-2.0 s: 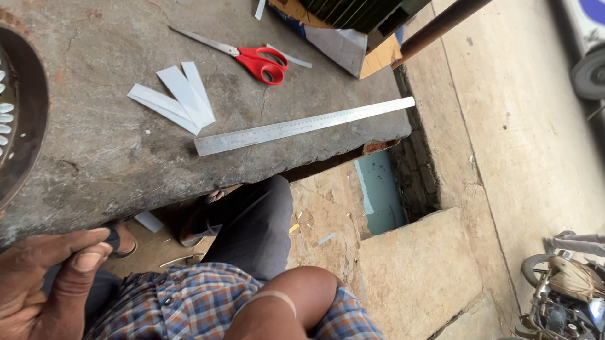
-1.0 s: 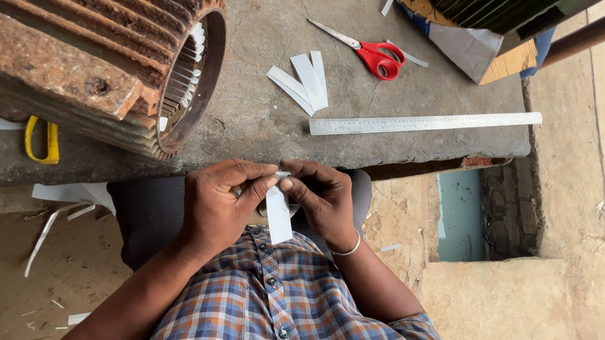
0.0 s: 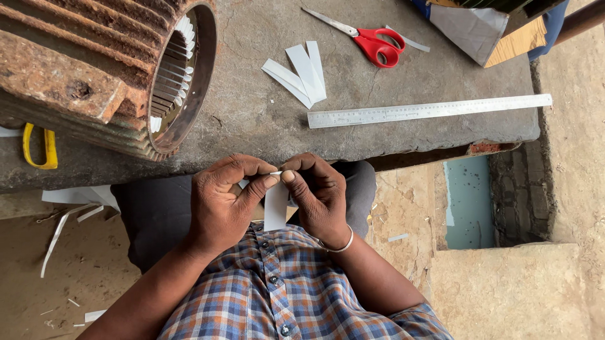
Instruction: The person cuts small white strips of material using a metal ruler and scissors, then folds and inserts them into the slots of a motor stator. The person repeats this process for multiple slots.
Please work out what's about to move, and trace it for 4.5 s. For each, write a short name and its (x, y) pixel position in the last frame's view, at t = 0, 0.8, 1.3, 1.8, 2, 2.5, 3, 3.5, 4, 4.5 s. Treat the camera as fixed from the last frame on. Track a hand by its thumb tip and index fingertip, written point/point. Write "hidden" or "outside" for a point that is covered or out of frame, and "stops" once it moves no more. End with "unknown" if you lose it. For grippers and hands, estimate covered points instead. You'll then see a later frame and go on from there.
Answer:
white insulation strip: (275, 205) (274, 204) (273, 204) (304, 179) (315, 209) (271, 265) (272, 283) (295, 281) hidden hidden
left hand: (273, 178)/(271, 171) (272, 183)/(278, 184) (272, 189)/(277, 189) (276, 191)/(277, 188) (260, 191)/(265, 181) (268, 235)/(269, 219) (272, 257)/(273, 247) (303, 257)/(304, 244) (173, 214)/(173, 195) (198, 242)/(204, 227)
right hand: (286, 176)/(284, 173) (292, 179)/(285, 180) (295, 181)/(290, 183) (321, 170)/(326, 150) (322, 181)/(322, 170) (287, 229)/(287, 226) (289, 249)/(289, 229) (313, 246)/(312, 240) (396, 185)/(390, 184) (347, 187)/(343, 187)

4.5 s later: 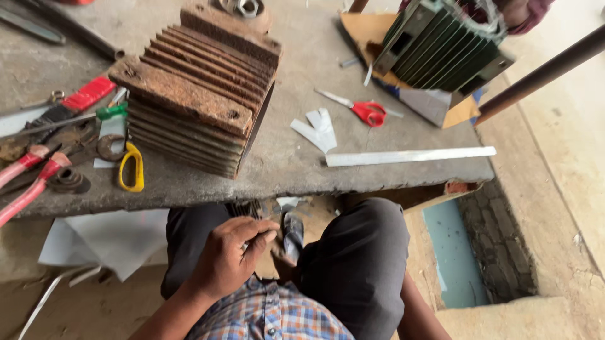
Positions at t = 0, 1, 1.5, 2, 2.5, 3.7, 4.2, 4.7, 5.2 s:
white insulation strip: hidden (342, 223) (344, 206) (329, 196) (334, 204) (294, 222) (321, 201) (333, 201) (324, 199)
left hand: (273, 236)/(274, 226) (343, 199)/(343, 191) (339, 189)/(338, 183) (334, 178)/(332, 172) (340, 184)/(336, 179) (280, 197)/(277, 193) (324, 185)/(321, 183) (336, 187)/(339, 188) (326, 181)/(329, 182)
right hand: (364, 214)/(361, 214) (345, 205)/(347, 201) (351, 186)/(352, 178) (340, 185)/(336, 180) (346, 190)/(343, 184) (315, 194)/(312, 195) (331, 181)/(329, 182) (348, 187)/(341, 191) (342, 184)/(334, 187)

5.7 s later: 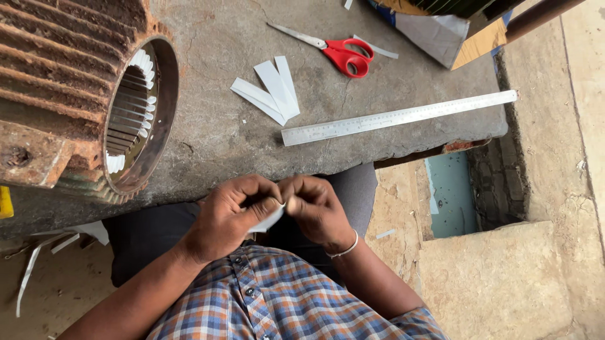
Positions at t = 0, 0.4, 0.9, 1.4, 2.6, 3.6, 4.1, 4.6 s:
white insulation strip: (268, 220) (272, 227) (248, 154) (276, 146) stops
metal ruler: (403, 116) (403, 116) (404, 119) (413, 119) (414, 134) (412, 123) (412, 127) (406, 120)
left hand: (277, 203)/(279, 207) (282, 209)/(284, 211) (277, 174)/(277, 165) (292, 180)/(302, 151) (286, 183)/(291, 152) (299, 190)/(297, 154) (299, 192)/(303, 151) (283, 177)/(301, 150)
right hand: (289, 208)/(285, 207) (290, 218)/(288, 216) (300, 155)/(301, 124) (314, 145)/(307, 133) (315, 171)/(307, 155) (317, 136)/(313, 123) (311, 146)/(305, 130) (303, 133)/(298, 120)

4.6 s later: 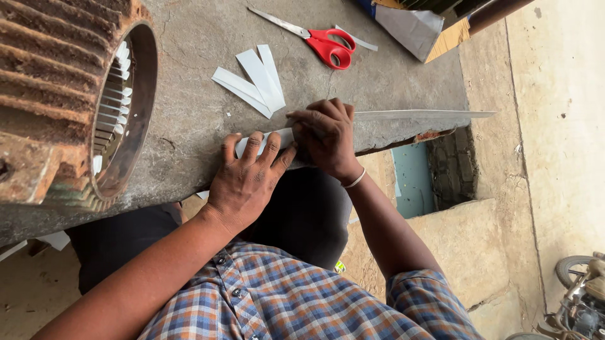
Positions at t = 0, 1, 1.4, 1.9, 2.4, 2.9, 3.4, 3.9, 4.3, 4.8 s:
white insulation strip: (265, 142) (236, 220) (218, 219) (190, 213) (128, 158) (146, 171) (127, 158) (120, 154) (109, 162) (116, 159)
metal ruler: (395, 114) (372, 114) stops
left hand: (274, 171)/(292, 144) (228, 205)/(225, 198) (208, 231)/(206, 205) (169, 234)/(159, 206) (161, 236)/(158, 229) outside outside outside outside outside
right hand: (294, 127)/(289, 113) (251, 196)/(241, 186) (223, 248)/(215, 213) (192, 238)/(186, 205) (135, 164)/(138, 162) (126, 158)/(125, 162) (141, 176)/(145, 162) (124, 156)/(136, 162) (115, 155)/(124, 162) (129, 165)/(140, 145)

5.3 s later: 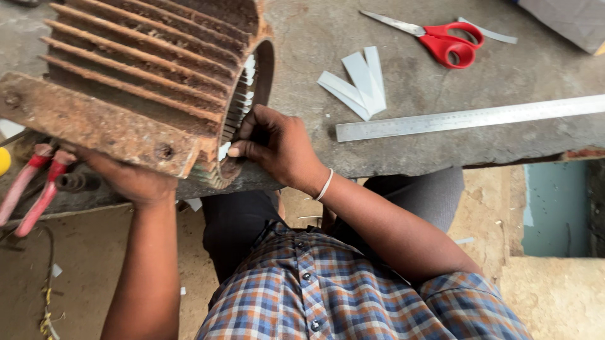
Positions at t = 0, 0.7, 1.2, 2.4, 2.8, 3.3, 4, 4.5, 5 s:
white insulation strip: (362, 81) (361, 83) (305, 191) (320, 227) (319, 225) (316, 219) (362, 179) (392, 152) (328, 224)
left hand: (84, 135)/(54, 91) (122, 194)/(94, 168) (299, 191)/(295, 177) (320, 200)/(318, 191) (318, 203)/(318, 194) (317, 203)/(322, 202) (344, 204)/(348, 195) (336, 197)/(332, 191) (324, 198)/(324, 187)
right hand: (232, 151)/(248, 141) (360, 95)/(375, 67) (307, 218)/(311, 186) (331, 200)/(330, 194) (328, 199)/(329, 195) (334, 198)/(328, 200) (357, 184)/(350, 184) (399, 149)/(421, 124) (348, 184)/(347, 181)

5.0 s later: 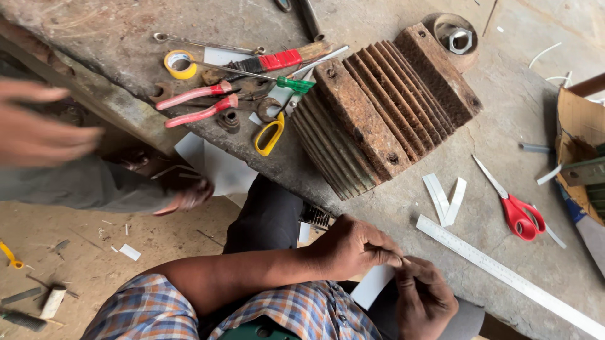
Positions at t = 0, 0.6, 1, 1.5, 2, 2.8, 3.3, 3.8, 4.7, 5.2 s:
white insulation strip: (373, 285) (368, 291) (365, 284) (361, 277) (352, 280) (382, 223) (419, 245) (429, 245) (422, 257) (430, 235)
metal ruler: (510, 280) (510, 280) (510, 280) (510, 280) (510, 280) (541, 303) (565, 325) (562, 324) (567, 320) (559, 323)
left hand: (397, 263)/(399, 254) (385, 261)/(388, 255) (378, 262)/(379, 254) (380, 274)/(379, 273) (347, 268)/(351, 267) (393, 245)/(394, 239) (410, 287)/(437, 262) (421, 270)/(446, 260) (425, 283)/(436, 275) (424, 280)/(431, 278)
right hand: (403, 266)/(404, 263) (391, 271)/(392, 267) (386, 266)/(385, 264) (387, 273)/(382, 272) (377, 280)/(368, 275) (412, 248)/(429, 239) (469, 256)/(479, 247) (454, 262)/(456, 249) (457, 273)/(460, 262) (466, 268)/(472, 260)

